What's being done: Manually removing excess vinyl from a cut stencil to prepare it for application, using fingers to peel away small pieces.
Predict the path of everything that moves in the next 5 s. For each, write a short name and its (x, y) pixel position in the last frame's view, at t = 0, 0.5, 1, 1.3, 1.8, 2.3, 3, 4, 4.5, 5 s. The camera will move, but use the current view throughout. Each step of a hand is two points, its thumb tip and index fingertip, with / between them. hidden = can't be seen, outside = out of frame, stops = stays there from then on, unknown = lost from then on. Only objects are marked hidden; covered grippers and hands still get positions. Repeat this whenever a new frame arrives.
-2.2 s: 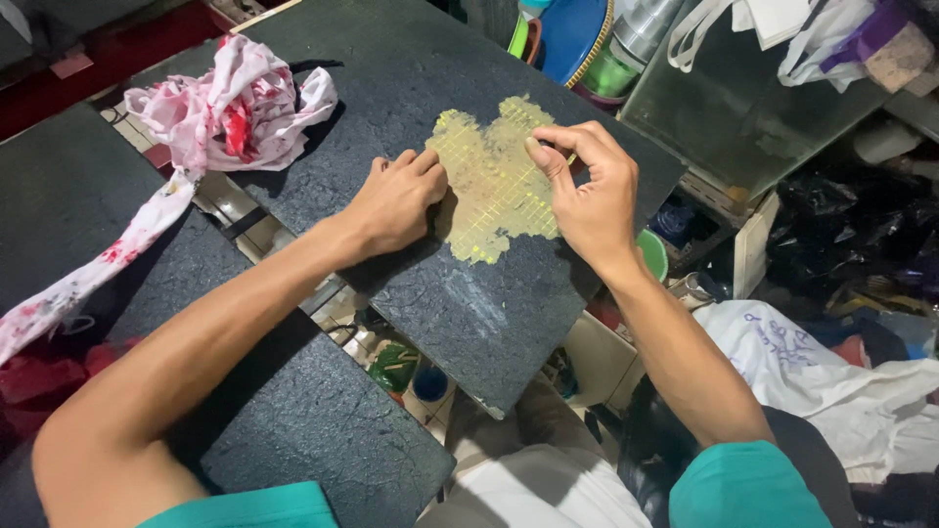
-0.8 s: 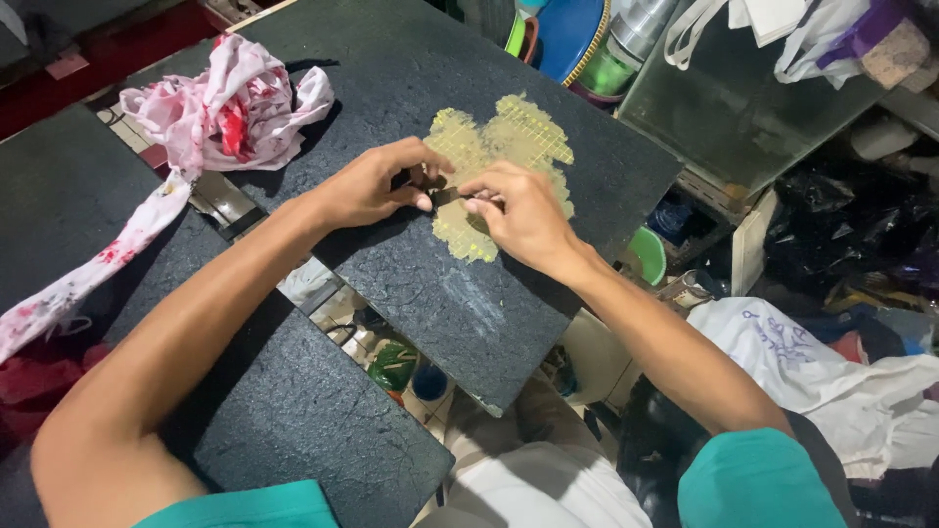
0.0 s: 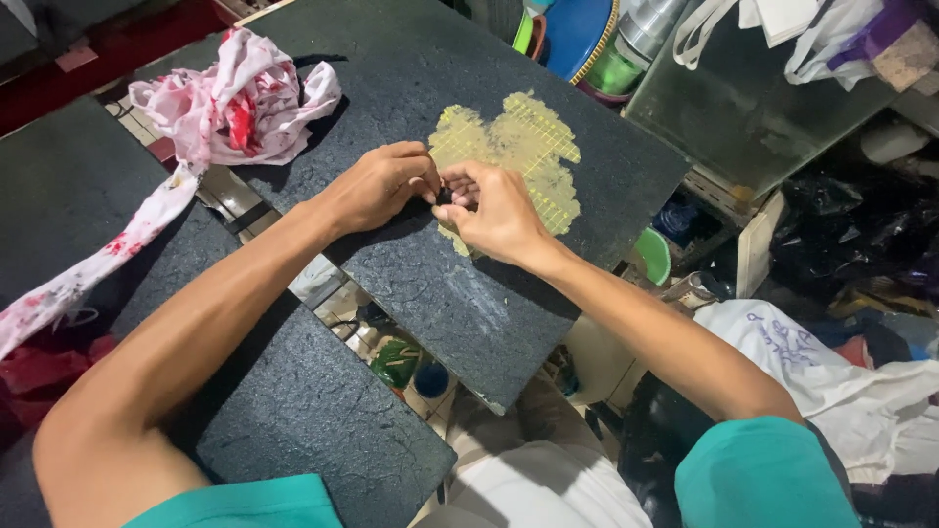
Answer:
left hand: (428, 184)/(432, 191) (431, 181)/(435, 177) (402, 115)/(403, 117) (399, 112)/(402, 118) (415, 130)/(417, 126) (415, 152)/(422, 139) (414, 148)/(419, 134) (415, 186)/(438, 181) (421, 197)/(428, 186) (423, 196)/(425, 185)
right hand: (440, 216)/(443, 181) (413, 220)/(434, 187) (395, 207)/(427, 223) (413, 190)/(441, 215) (418, 189)/(424, 192) (403, 191)/(428, 195) (412, 196)/(436, 185) (419, 195)/(438, 198) (421, 194)/(438, 199) (421, 191)/(434, 205)

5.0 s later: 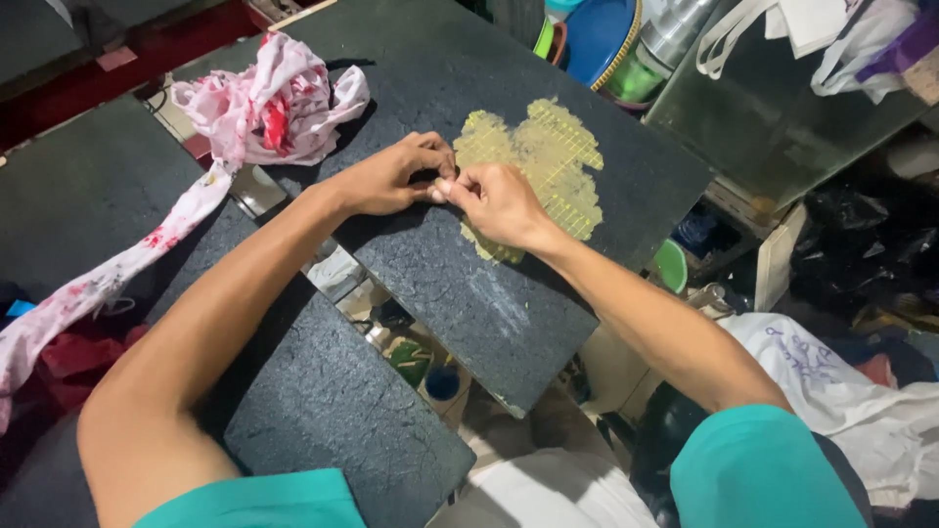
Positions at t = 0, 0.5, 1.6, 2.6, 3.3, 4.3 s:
left hand: (449, 198)/(451, 188) (456, 220)/(462, 170) (457, 205)/(450, 203) (452, 197)/(453, 195) (440, 151)/(444, 138) (439, 193)/(443, 174)
right hand: (447, 194)/(459, 208) (445, 187)/(460, 210) (464, 164)/(468, 153) (432, 229)/(450, 207) (437, 204)/(453, 201) (428, 209)/(444, 200)

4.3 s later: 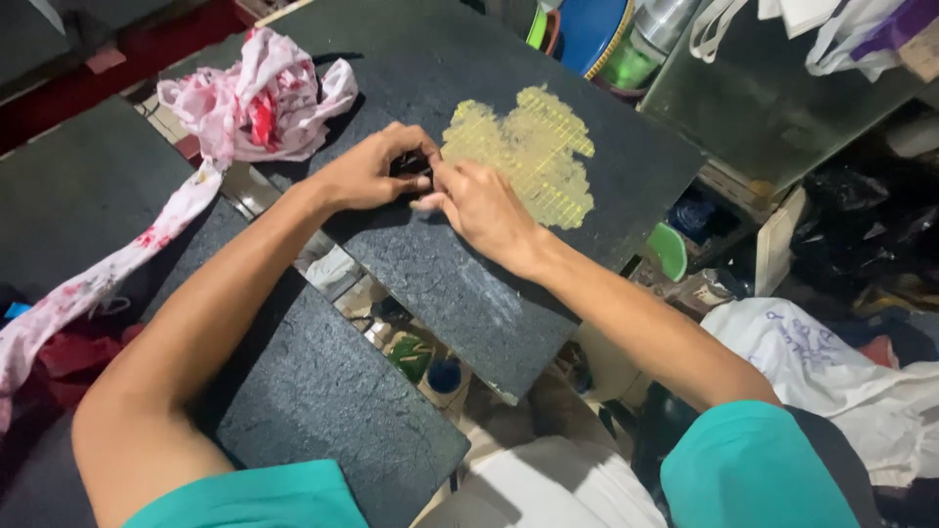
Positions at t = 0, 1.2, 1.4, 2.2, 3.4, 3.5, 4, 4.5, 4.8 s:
small dark wad of peeled vinyl: hidden hidden hidden hidden (454, 162) (456, 160) (473, 151) (518, 149) (551, 147)
left hand: (430, 185)/(433, 165) (429, 182)/(439, 183) (427, 183)/(441, 186) (427, 217)/(446, 182) (442, 223)/(447, 196) (446, 226)/(448, 209) (454, 227)/(445, 219) (442, 225)/(450, 219) (449, 218)/(442, 216)
right hand: (419, 201)/(435, 192) (426, 200)/(443, 196) (426, 200)/(443, 197) (430, 196)/(449, 209) (443, 132)/(451, 170) (445, 129)/(448, 167) (472, 127)/(463, 118) (483, 116)/(469, 129) (547, 111)/(529, 146)

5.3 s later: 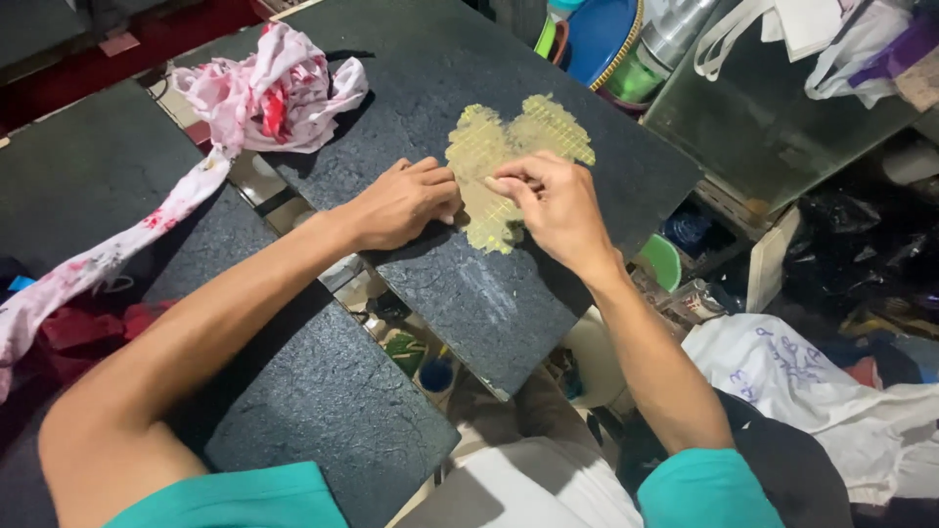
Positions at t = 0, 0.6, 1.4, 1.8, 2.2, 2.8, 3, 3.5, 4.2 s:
small dark wad of peeled vinyl: (524, 168) (494, 184) (523, 196) (523, 193) (524, 194) (507, 190) (500, 189) (484, 185) (477, 198)
left hand: (459, 218)/(443, 211) (450, 212)/(442, 216) (454, 222)/(446, 221) (457, 219)/(444, 221) (457, 225)/(449, 224) (458, 203)/(459, 213) (458, 184)/(457, 186) (463, 180)/(469, 181) (468, 185)/(480, 180)
right hand: (496, 179)/(492, 174) (486, 190)/(476, 172) (488, 187)/(484, 177) (492, 186)/(487, 175) (492, 187)/(489, 176) (493, 180)/(488, 167) (486, 184)/(487, 173) (475, 195)/(481, 167) (443, 209)/(460, 184)

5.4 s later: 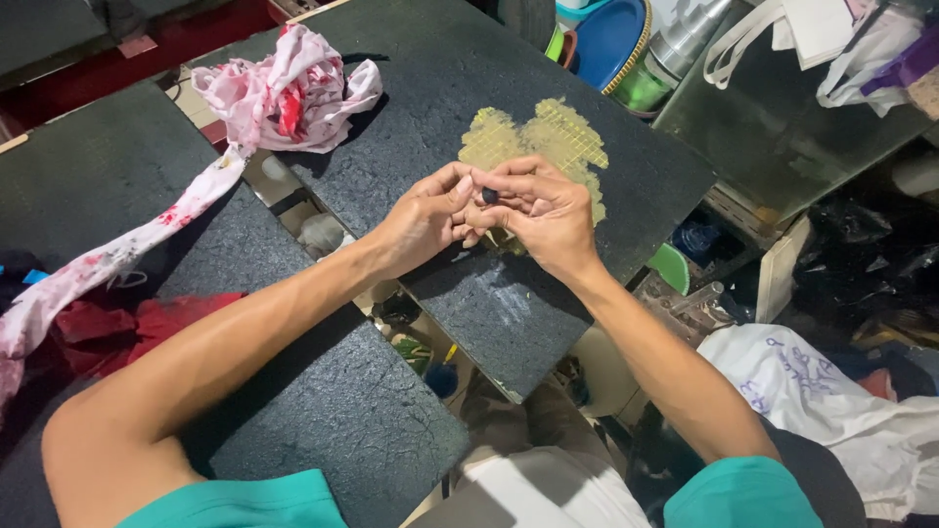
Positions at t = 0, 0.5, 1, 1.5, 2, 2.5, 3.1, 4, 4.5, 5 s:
small dark wad of peeled vinyl: (490, 195) (511, 185) hidden hidden hidden hidden hidden hidden hidden hidden
left hand: (472, 178)/(490, 181) (468, 228)/(472, 225) (463, 220)/(461, 224) (464, 226)/(460, 227) (462, 224)/(455, 229) (459, 221)/(459, 225) (449, 209)/(458, 180) (423, 134)/(421, 130) (441, 160)/(451, 150) (438, 221)/(452, 199)
right hand: (479, 208)/(490, 169) (493, 193)/(498, 175) (478, 210)/(475, 203) (490, 198)/(489, 195) (477, 223)/(476, 210) (466, 228)/(460, 211) (427, 239)/(448, 215) (438, 213)/(451, 215) (436, 215)/(443, 213) (440, 210)/(443, 213)

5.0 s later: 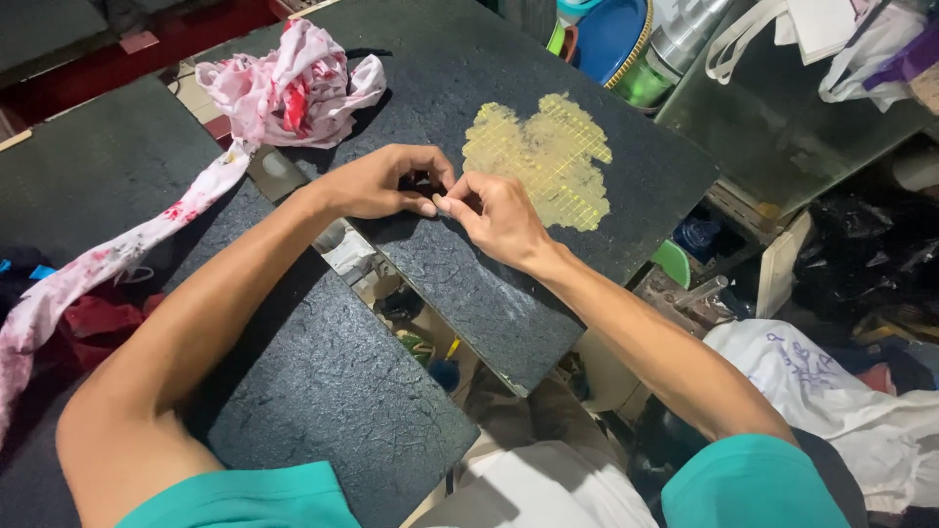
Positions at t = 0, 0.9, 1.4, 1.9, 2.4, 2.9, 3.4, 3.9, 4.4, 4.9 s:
left hand: (443, 213)/(457, 192) (461, 224)/(468, 213) (468, 221)/(453, 224) (466, 226)/(457, 226) (471, 228)/(452, 228) (465, 228)/(454, 222) (460, 232)/(460, 225) (465, 224)/(443, 228) (463, 229)/(454, 230) (464, 231)/(459, 235)
right hand: (445, 203)/(448, 206) (518, 149)/(493, 181) (521, 178)/(509, 160) (502, 192)/(508, 170) (511, 203)/(484, 200) (473, 232)/(473, 222) (475, 225)/(484, 228) (474, 247)/(476, 233) (479, 231)/(486, 233) (473, 234)/(481, 236)

